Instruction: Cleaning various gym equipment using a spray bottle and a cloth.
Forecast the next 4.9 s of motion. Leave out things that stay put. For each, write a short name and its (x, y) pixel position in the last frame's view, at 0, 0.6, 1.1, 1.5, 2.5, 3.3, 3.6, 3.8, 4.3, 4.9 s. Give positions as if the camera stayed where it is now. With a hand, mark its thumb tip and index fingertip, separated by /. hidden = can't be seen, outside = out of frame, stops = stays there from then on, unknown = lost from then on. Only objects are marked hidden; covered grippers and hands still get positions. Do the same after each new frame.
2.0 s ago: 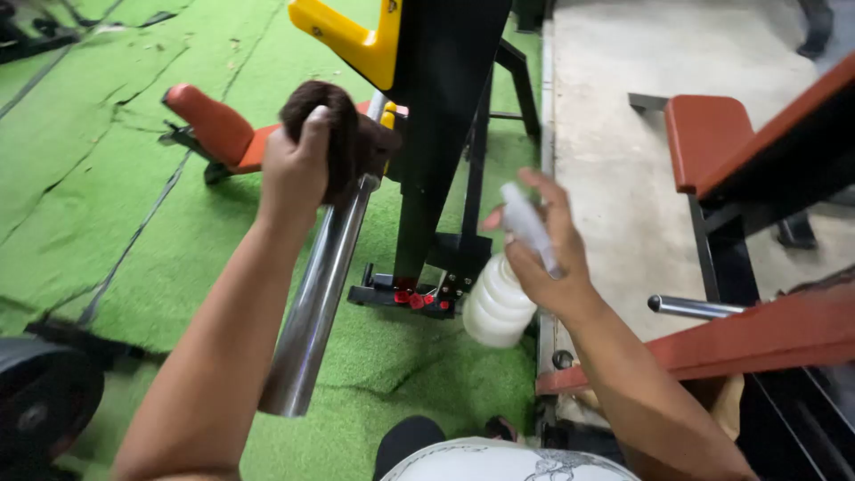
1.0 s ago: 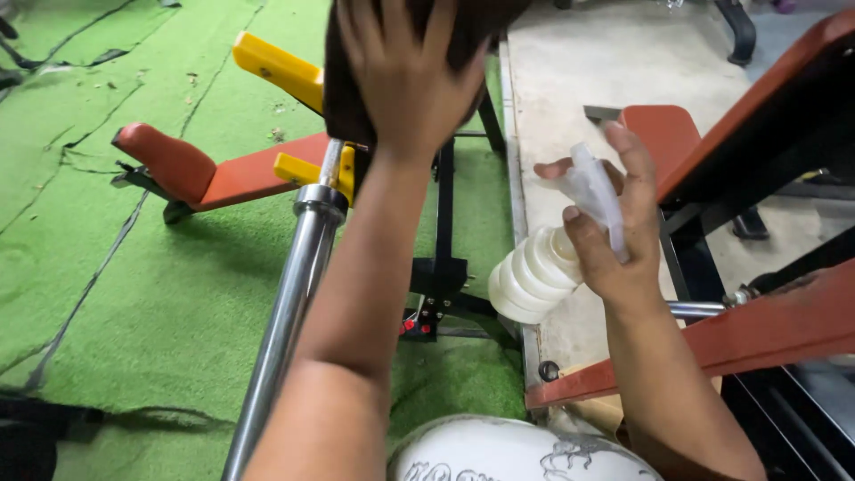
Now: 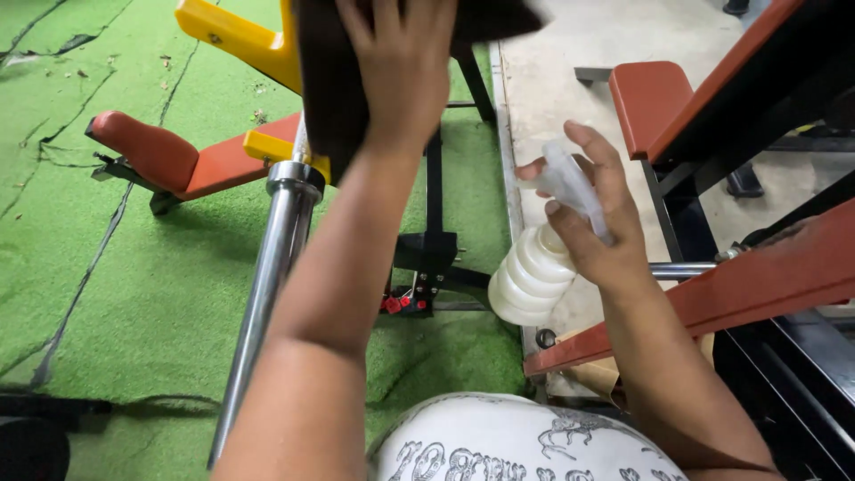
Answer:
white plastic spray bottle: (545, 257) (586, 279) (569, 278) (509, 302) (497, 311) (520, 297) (524, 303) (527, 305) (493, 292) (512, 305)
dark brown cloth: (392, 166) (400, 189) (382, 191) (376, 234) (389, 296) (447, 267) (425, 267) (400, 277) (375, 239) (379, 277)
right hand: (553, 205)/(576, 125) (598, 226)/(625, 149) (565, 233)/(571, 164) (472, 266)/(450, 221) (465, 285)/(436, 250) (508, 279)/(486, 237) (508, 284)/(480, 245) (510, 286)/(481, 249) (485, 275)/(463, 235) (501, 281)/(487, 240)

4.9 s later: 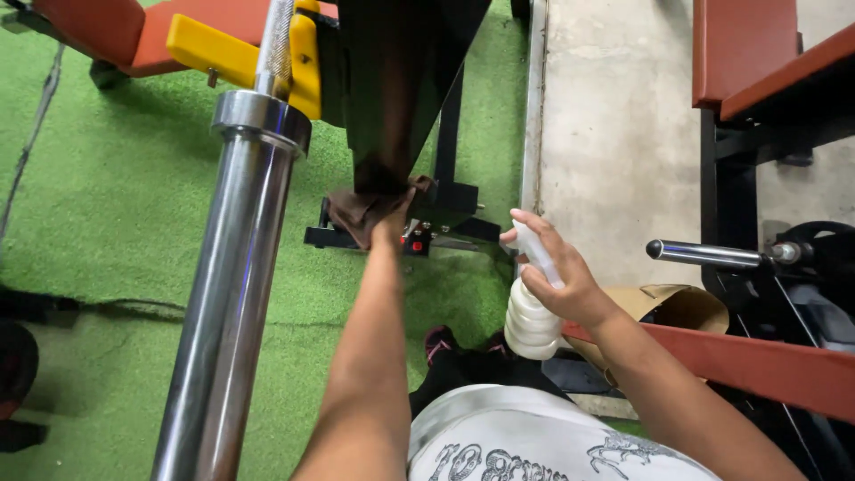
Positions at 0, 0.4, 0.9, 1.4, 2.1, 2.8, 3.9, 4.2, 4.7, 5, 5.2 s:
white plastic spray bottle: (534, 302) (536, 302) (565, 295) (563, 293) (517, 274) (523, 275) (539, 287) (530, 290) (570, 300) (582, 319) (583, 331)
dark brown cloth: (367, 210) (457, 207) (446, 199) (451, 191) (410, 207) (384, 169) (366, 204) (431, 216) (447, 207) (452, 217) (452, 216)
left hand: (417, 190)/(399, 171) (438, 178)/(454, 188) (510, 236)/(494, 187) (484, 169)/(447, 146) (393, 205)/(398, 184) (414, 164)/(352, 134) (350, 177)/(376, 172) (401, 196)/(428, 186) (409, 201)/(442, 188) (403, 200)/(435, 174) (411, 197)/(434, 177)
right hand: (525, 269)/(516, 211) (526, 272)/(519, 214) (561, 265)/(562, 203) (559, 266)/(560, 209) (510, 246)/(503, 191) (520, 241)/(512, 184) (533, 257)/(525, 200) (528, 259)/(521, 202) (573, 273)/(580, 217) (591, 292)/(603, 239) (591, 302)/(604, 249)

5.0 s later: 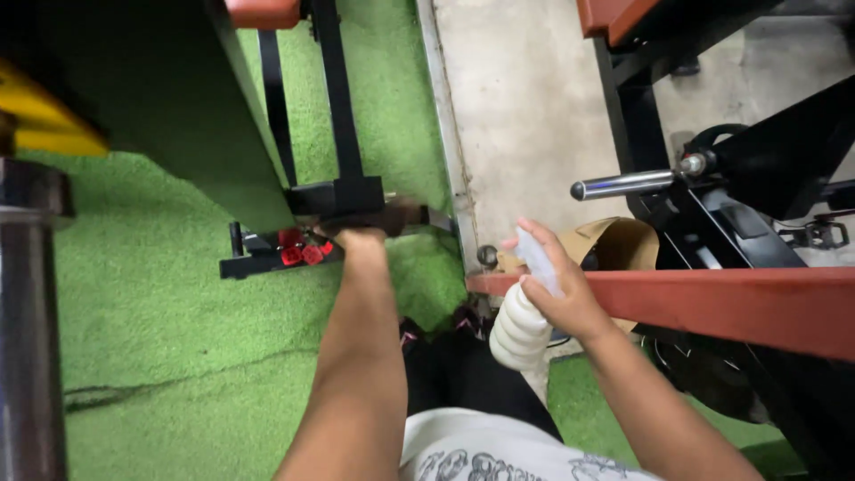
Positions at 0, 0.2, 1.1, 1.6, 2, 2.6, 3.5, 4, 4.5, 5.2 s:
white plastic spray bottle: (524, 310) (528, 322) (490, 294) (511, 292) (472, 304) (419, 323) (381, 344) (379, 333) (367, 349) (351, 359)
dark brown cloth: (374, 222) (376, 219) (356, 188) (425, 207) (431, 313) (418, 284) (398, 225) (426, 215) (364, 249) (363, 253)
left hand: (317, 218)/(343, 182) (326, 210)/(344, 183) (400, 206)/(369, 185) (425, 211)/(421, 201) (454, 290)/(468, 253) (428, 337)/(418, 300) (387, 341)/(372, 316) (386, 328)/(361, 298) (373, 330)/(342, 306) (358, 349)/(329, 332)
right hand: (525, 279)/(524, 220) (528, 289)/(527, 230) (486, 264)/(477, 201) (510, 258)/(508, 197) (460, 259)/(451, 199) (424, 294)/(406, 267) (391, 240)/(398, 209) (411, 229)/(430, 209) (366, 261)/(373, 255) (371, 263)/(367, 250)

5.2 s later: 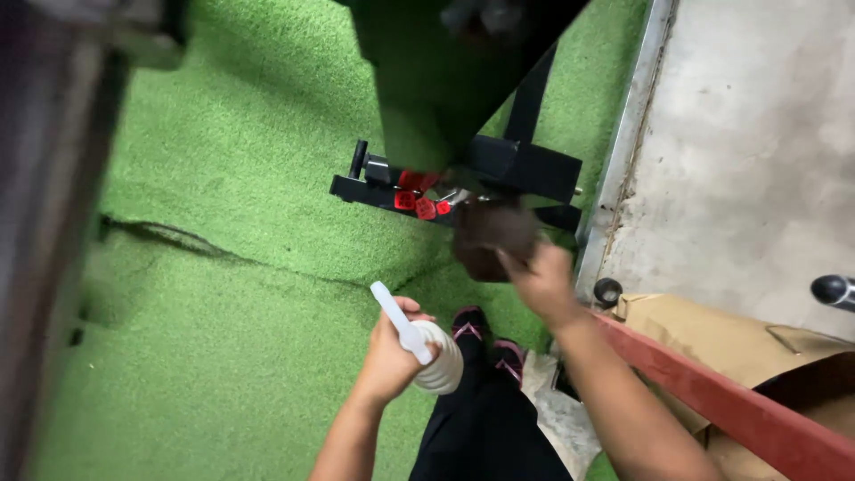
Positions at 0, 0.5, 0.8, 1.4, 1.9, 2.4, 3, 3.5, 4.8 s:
white plastic spray bottle: (427, 353) (405, 361) (381, 375) (433, 376) (458, 390) outside hidden hidden hidden
dark brown cloth: (493, 237) (373, 167) (407, 203) (524, 184) (488, 178) (547, 159) hidden hidden hidden
left hand: (440, 346)/(415, 309) (413, 343)/(365, 301) (390, 357)/(339, 314) (450, 357)/(396, 292) (492, 391)/(429, 283) outside/(368, 411) unknown
right hand: (497, 253)/(499, 235) (405, 206)/(398, 174) (425, 214)/(414, 193) (450, 218)/(494, 134) (457, 189)/(487, 153) (531, 182)/(583, 106) unknown

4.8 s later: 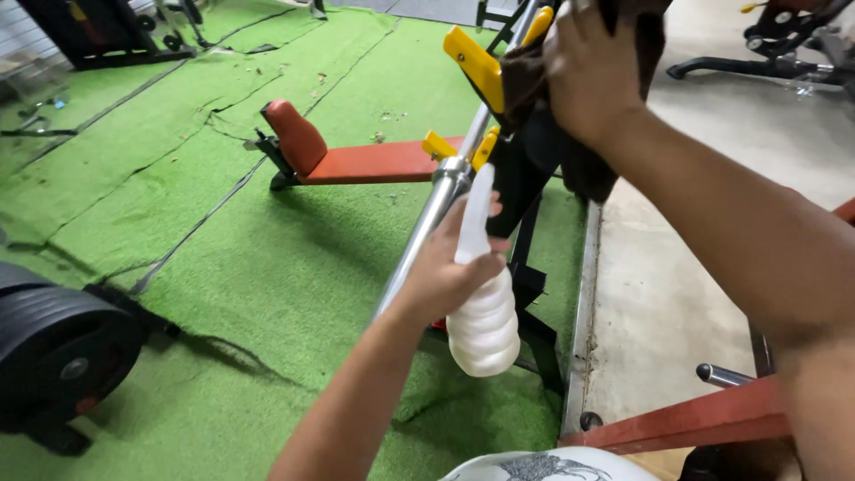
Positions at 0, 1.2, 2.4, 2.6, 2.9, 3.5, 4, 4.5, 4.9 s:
white plastic spray bottle: (481, 294) (459, 296) (426, 363) (364, 442) outside outside outside (406, 435) (368, 442)
dark brown cloth: (588, 87) (509, 149) (443, 241) (416, 237) (406, 279) (465, 228) (511, 187) (497, 185) (482, 249)
left hand: (500, 265)/(491, 199) (481, 258)/(456, 199) (434, 363)/(447, 256) (377, 439)/(373, 325) outside/(346, 392) (447, 479)/(430, 378) (437, 475)/(421, 370) (430, 416)/(424, 331) (388, 423)/(386, 338)
right hand: (555, 72)/(558, 46) (509, 157)/(499, 119) (419, 322)/(403, 287) (413, 263)/(404, 236) (388, 321)/(368, 301) (471, 238)/(466, 218) (491, 176)/(513, 166) (479, 175)/(488, 170) (480, 217)/(484, 212)

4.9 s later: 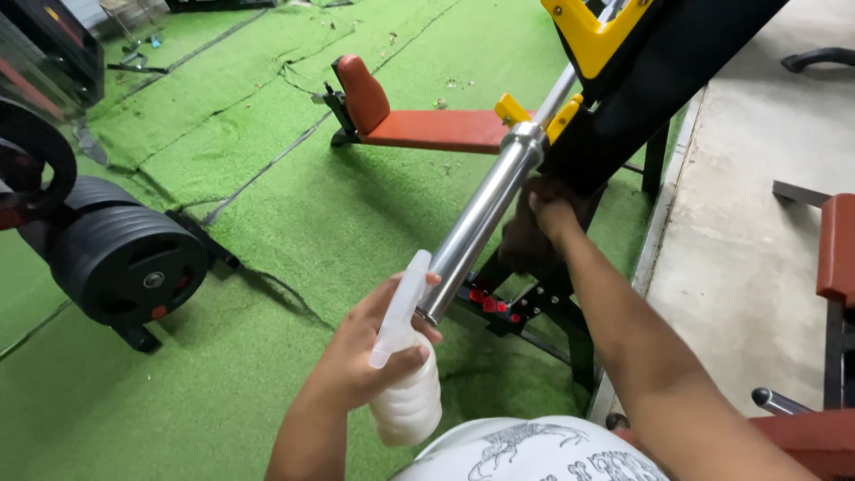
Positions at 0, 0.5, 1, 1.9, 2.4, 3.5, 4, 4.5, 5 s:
white plastic spray bottle: (405, 370) (353, 377) (368, 389) outside outside outside hidden hidden hidden
dark brown cloth: (534, 224) (467, 214) (482, 209) (488, 251) (335, 446) hidden outside hidden hidden
left hand: (426, 356)/(433, 282) (365, 360)/(366, 276) (389, 380)/(385, 299) outside/(350, 422) outside unknown
right hand: (537, 191)/(543, 187) (444, 249)/(445, 224) (466, 231)/(452, 215) (528, 197)/(488, 225) (343, 409)/(298, 442) unknown

